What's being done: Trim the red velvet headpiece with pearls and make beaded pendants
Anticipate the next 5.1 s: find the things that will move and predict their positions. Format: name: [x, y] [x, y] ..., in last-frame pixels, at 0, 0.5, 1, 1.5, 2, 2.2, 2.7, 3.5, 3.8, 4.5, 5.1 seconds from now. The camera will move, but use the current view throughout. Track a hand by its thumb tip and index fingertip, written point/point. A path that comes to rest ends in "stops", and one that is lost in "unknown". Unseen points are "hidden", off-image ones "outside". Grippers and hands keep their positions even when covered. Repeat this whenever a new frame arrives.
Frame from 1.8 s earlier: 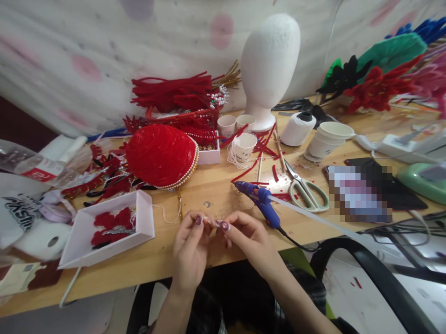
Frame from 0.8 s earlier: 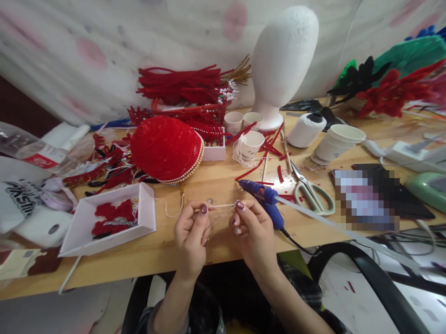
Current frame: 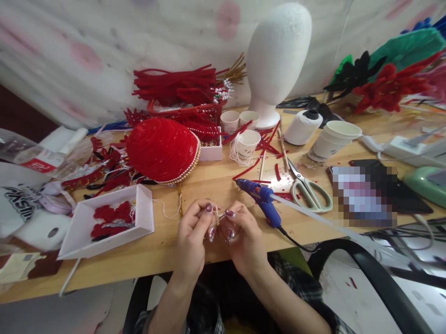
white pearl strand on thin wire: [218, 217] [207, 226] [214, 216] [213, 215] [215, 221] [214, 220] [217, 223] [205, 223] [206, 222] [196, 230] [196, 235]
left hand: [216, 203]/[215, 212] [210, 202]/[210, 208] [208, 218]/[205, 226] [201, 215]/[203, 227] [207, 215]/[210, 230] [203, 214]/[207, 228] [209, 217]/[210, 234] [192, 212]/[193, 226] [195, 213]/[198, 224] [176, 226]/[186, 233] [176, 208]/[181, 226]
right hand: [226, 210]/[234, 224] [213, 223]/[220, 235] [222, 212]/[225, 219] [226, 210]/[224, 213] [219, 216]/[216, 218] [229, 215]/[216, 214] [219, 216]/[221, 220] [212, 224]/[215, 233] [211, 219]/[218, 236] [212, 221]/[221, 237] [212, 226]/[212, 241]

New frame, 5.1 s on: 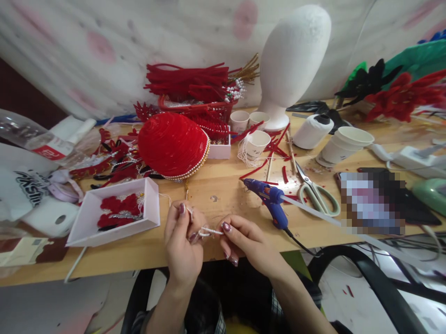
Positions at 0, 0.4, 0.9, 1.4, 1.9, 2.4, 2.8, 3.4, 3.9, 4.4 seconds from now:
white pearl strand on thin wire: [206, 231] [203, 232] [210, 233] [211, 223] [214, 219] [203, 227] [199, 239] [198, 232] [203, 223] [210, 231]
left hand: [189, 203]/[192, 220] [187, 202]/[195, 220] [200, 199]/[204, 217] [202, 205]/[208, 213] [208, 211]/[214, 219] [196, 212]/[193, 230] [195, 202]/[187, 234] [193, 197]/[184, 226] [211, 220]/[186, 229] [216, 232]/[194, 242]
right hand: [223, 223]/[220, 238] [214, 222]/[213, 234] [228, 205]/[220, 220] [218, 221]/[220, 223] [209, 222]/[205, 218] [197, 241]/[206, 242] [195, 264]/[207, 259] [199, 250]/[204, 247] [206, 230]/[213, 239] [220, 225]/[226, 230]

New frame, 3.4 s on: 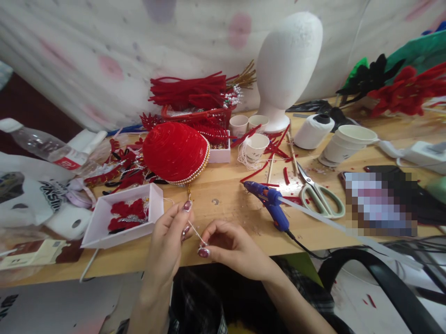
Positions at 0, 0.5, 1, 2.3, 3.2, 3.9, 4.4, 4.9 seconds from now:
white pearl strand on thin wire: [197, 234] [202, 225] [209, 233] [224, 247] [211, 239] [224, 227] [221, 228] [225, 228]
left hand: [192, 200]/[184, 228] [209, 222]/[186, 231] [216, 233]/[194, 243] [210, 241]/[220, 259] [203, 223]/[206, 229] [212, 229]/[217, 224] [212, 231]/[219, 234] [219, 234]/[225, 232]
right hand: [198, 250]/[203, 248] [205, 231]/[213, 240] [217, 226]/[225, 231] [210, 252]/[212, 257] [216, 251]/[213, 258] [227, 226]/[227, 236] [222, 231]/[223, 240] [228, 226]/[226, 236]

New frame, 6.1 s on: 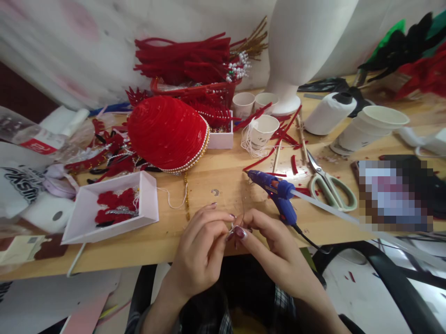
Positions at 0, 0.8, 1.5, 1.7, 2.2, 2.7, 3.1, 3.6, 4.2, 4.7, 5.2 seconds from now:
left hand: [221, 232]/[232, 236] [224, 234]/[230, 238] [221, 228]/[228, 227] [220, 235]/[231, 233] [226, 233]/[233, 231] [217, 234]/[221, 228] [215, 231]/[222, 228] [217, 230]/[219, 233] [221, 227]/[221, 240] [218, 222]/[219, 217] [218, 222]/[223, 228]
right hand: [238, 228]/[237, 239] [238, 229]/[235, 237] [237, 225]/[234, 233] [238, 225]/[234, 235] [234, 228]/[233, 234] [232, 225]/[231, 233] [231, 230]/[230, 233] [228, 235]/[226, 235] [232, 232]/[225, 232] [235, 225]/[228, 227] [233, 226]/[228, 228]

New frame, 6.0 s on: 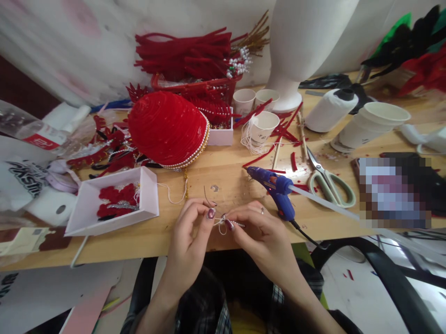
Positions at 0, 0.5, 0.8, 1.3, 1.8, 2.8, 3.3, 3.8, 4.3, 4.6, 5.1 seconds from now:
white pearl strand on thin wire: [222, 223] [223, 219] [220, 218] [217, 219] [221, 215] [223, 209] [225, 214] [226, 216] [227, 215] [229, 214] [225, 213]
left hand: [210, 209]/[215, 219] [214, 220]/[214, 221] [211, 216]/[214, 226] [201, 212]/[202, 219] [209, 212]/[211, 216] [210, 226]/[215, 225] [215, 217]/[220, 220] [216, 221]/[223, 225] [208, 222]/[217, 223] [219, 220]/[226, 221] [213, 219]/[221, 221]
right hand: [231, 221]/[224, 225] [232, 220]/[226, 221] [229, 219]/[223, 221] [231, 217]/[224, 219] [234, 215]/[227, 217] [238, 211]/[231, 211] [236, 217]/[228, 218] [235, 220]/[227, 221] [241, 214]/[234, 215] [239, 218]/[232, 219] [237, 216]/[230, 217]

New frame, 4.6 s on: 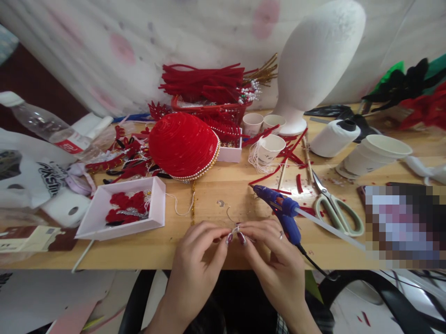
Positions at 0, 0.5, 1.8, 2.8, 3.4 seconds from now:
left hand: [225, 236]/[232, 238] [220, 234]/[227, 238] [222, 228]/[228, 225] [227, 228]/[229, 231] [229, 225]/[235, 235]

